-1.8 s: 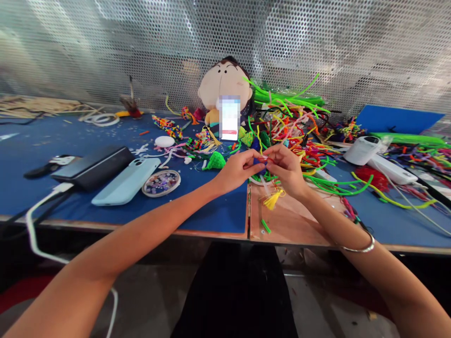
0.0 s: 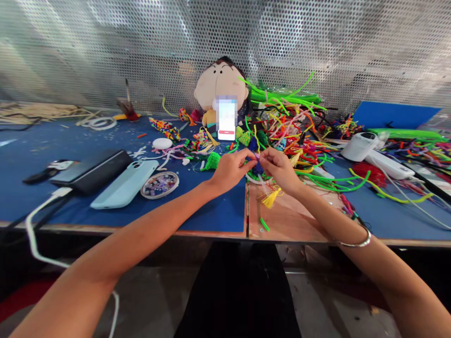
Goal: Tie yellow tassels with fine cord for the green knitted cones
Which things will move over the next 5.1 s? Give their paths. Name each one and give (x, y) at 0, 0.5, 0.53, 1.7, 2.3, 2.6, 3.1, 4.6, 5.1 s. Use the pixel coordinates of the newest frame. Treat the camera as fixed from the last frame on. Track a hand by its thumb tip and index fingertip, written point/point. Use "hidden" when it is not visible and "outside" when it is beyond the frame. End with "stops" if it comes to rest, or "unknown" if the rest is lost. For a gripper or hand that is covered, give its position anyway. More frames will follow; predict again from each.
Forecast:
right hand: (257, 158)/(262, 162) (257, 159)/(260, 163) (257, 160)/(261, 163) (259, 166)/(258, 168) (258, 168)/(259, 171) (256, 163)/(256, 164) (259, 160)/(260, 163) stops

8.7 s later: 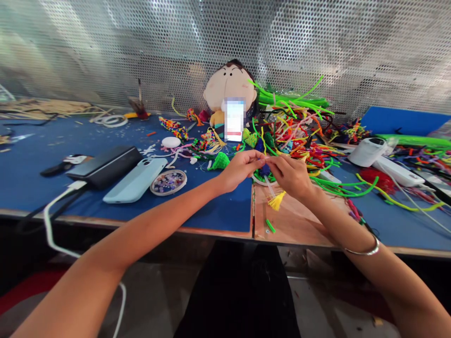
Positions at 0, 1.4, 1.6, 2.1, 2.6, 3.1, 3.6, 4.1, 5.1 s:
small pink cord piece: (266, 158) (266, 160) (263, 162) (270, 158) (271, 160) (270, 165) (269, 168) (269, 166) (270, 164)
left hand: (267, 160)/(264, 162) (266, 165)/(263, 167) (263, 167)/(262, 169) (263, 164)/(268, 152) (268, 166)/(268, 152) (268, 171)/(269, 155) (269, 173)/(269, 158) (271, 176)/(269, 159) (273, 174)/(269, 160)
right hand: (269, 163)/(265, 163) (268, 165)/(265, 167) (266, 167)/(263, 169) (274, 160)/(271, 163) (274, 166)/(272, 168) (272, 169)/(269, 171) stops

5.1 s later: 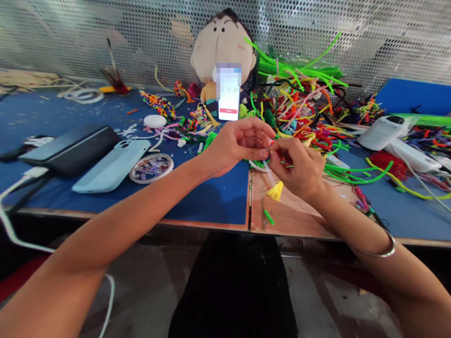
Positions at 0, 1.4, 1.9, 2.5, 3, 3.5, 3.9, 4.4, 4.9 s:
left hand: (276, 158)/(270, 140) (275, 157)/(270, 140) (275, 153)/(272, 140) (265, 142)/(269, 142) (263, 142)/(268, 144) (262, 141)/(264, 144) (263, 141)/(264, 145) (262, 142)/(265, 143) (260, 145)/(267, 143)
right hand: (274, 151)/(269, 152) (274, 151)/(270, 152) (275, 149)/(275, 152) (270, 143)/(274, 147) (269, 145)/(272, 148) (267, 148)/(266, 145) (270, 146)/(267, 147) (268, 147)/(266, 146) (266, 145)/(266, 147)

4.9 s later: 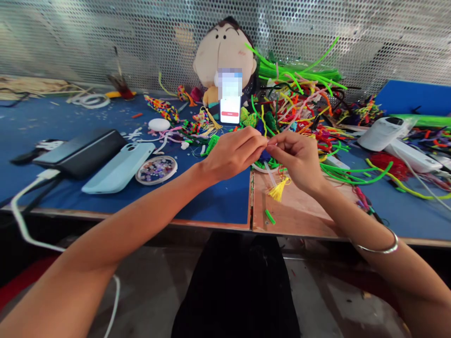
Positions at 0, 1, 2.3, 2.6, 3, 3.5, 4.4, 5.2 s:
small pink cord piece: (267, 143) (262, 154) (274, 145) (275, 145) (275, 146) (275, 145) stops
left hand: (261, 147)/(268, 145) (262, 156)/(257, 158) (270, 152)/(271, 144) (271, 154)/(272, 144) (273, 150)/(273, 145) (272, 151)/(276, 137) (270, 150)/(275, 134) (271, 150)/(273, 136)
right hand: (266, 147)/(267, 149) (266, 157)/(267, 163) (277, 150)/(275, 151) stops

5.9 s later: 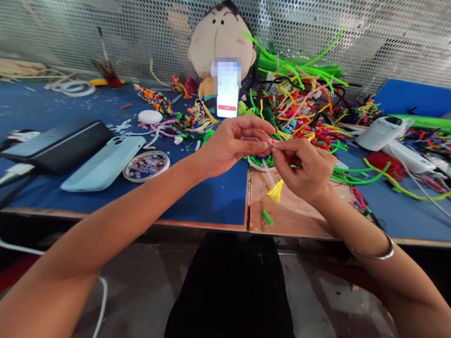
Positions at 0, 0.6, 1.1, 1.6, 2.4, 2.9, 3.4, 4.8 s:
left hand: (272, 146)/(272, 133) (271, 145)/(272, 134) (271, 142)/(273, 137) (265, 141)/(268, 135) (265, 144)/(270, 144) (260, 146)/(261, 152) (262, 145)/(263, 151) (262, 142)/(265, 146)
right hand: (277, 149)/(272, 152) (276, 148)/(270, 150) (276, 149)/(269, 151) (275, 145)/(271, 146) (268, 142)/(271, 145) (264, 145)/(268, 150) (268, 149)/(267, 151) (270, 143)/(266, 145)

